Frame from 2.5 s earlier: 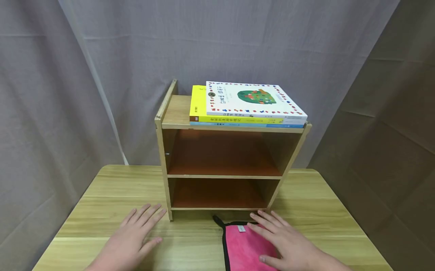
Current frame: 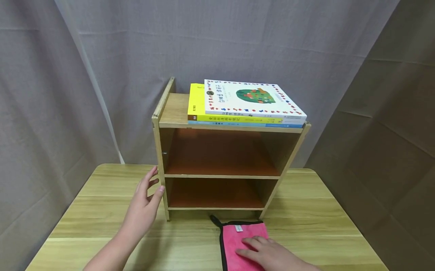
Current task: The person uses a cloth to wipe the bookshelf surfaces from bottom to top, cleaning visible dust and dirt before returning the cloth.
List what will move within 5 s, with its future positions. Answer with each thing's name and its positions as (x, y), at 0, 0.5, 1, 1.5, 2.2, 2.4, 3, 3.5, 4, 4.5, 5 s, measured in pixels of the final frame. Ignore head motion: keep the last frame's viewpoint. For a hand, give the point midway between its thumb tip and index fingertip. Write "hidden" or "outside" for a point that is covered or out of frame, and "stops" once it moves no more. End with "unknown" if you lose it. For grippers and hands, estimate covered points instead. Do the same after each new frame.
left hand: (168, 175) (171, 161) (175, 158) stops
right hand: (248, 263) (247, 262) (248, 257) (253, 254) (254, 250) (253, 251) (247, 249) (247, 251) (248, 245) stops

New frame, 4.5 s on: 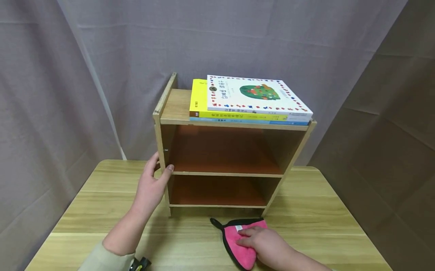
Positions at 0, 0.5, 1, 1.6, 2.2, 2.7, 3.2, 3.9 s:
pink cloth with black trim: (242, 242) (243, 240) (242, 239) (242, 236) (245, 233) (247, 230) (246, 230) (241, 227)
right hand: (249, 242) (252, 243) (252, 242) (254, 241) (257, 235) (258, 231) (254, 229) (248, 229)

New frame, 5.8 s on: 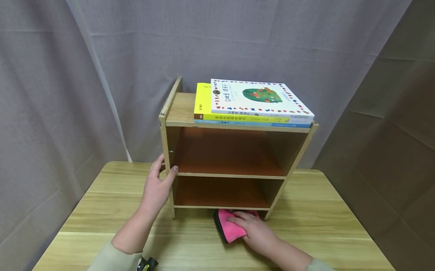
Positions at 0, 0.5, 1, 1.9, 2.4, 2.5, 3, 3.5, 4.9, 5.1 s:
pink cloth with black trim: (233, 224) (227, 223) (222, 222) (215, 220) (207, 218) (206, 218) (201, 217) (197, 215) (187, 216) (185, 218)
right hand: (239, 223) (233, 224) (226, 221) (216, 218) (209, 218) (208, 217) (203, 214) (200, 218) (187, 214) (190, 220)

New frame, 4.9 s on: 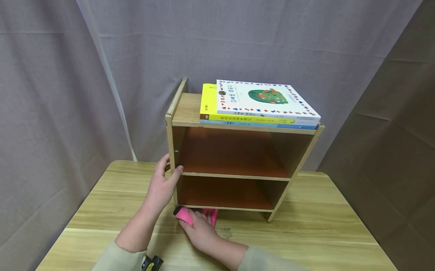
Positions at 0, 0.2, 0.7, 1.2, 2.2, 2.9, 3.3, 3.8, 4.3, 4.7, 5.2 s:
pink cloth with black trim: (190, 216) (188, 218) (188, 219) (189, 221) (192, 225) (197, 229) (207, 233) (222, 235) (238, 237) (248, 240) (261, 242)
right hand: (190, 214) (193, 219) (196, 222) (197, 224) (199, 222) (208, 228) (218, 232) (234, 235) (248, 238) (259, 241) (273, 243)

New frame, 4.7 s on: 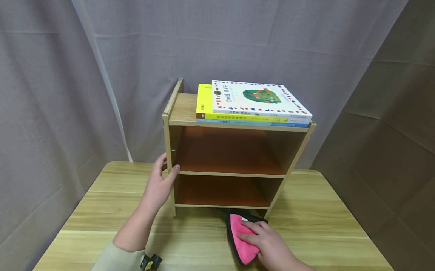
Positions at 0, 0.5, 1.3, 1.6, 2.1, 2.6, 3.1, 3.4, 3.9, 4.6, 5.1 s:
pink cloth with black trim: (245, 236) (258, 238) (282, 239) (289, 237) (296, 233) (293, 223) (292, 219) (290, 219) (287, 219) (278, 217) (276, 217)
right hand: (255, 237) (269, 238) (292, 242) (299, 241) (306, 238) (304, 222) (301, 211) (300, 213) (296, 208) (285, 204) (281, 208)

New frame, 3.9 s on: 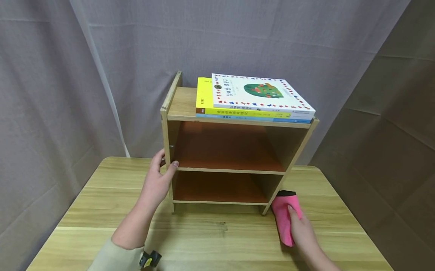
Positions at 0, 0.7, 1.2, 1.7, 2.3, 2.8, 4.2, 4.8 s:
pink cloth with black trim: (286, 215) (277, 213) (275, 213) (275, 212) (278, 210) (280, 210) (268, 209) (259, 206)
right hand: (295, 204) (284, 200) (280, 204) (283, 204) (287, 203) (289, 203) (271, 211) (262, 210)

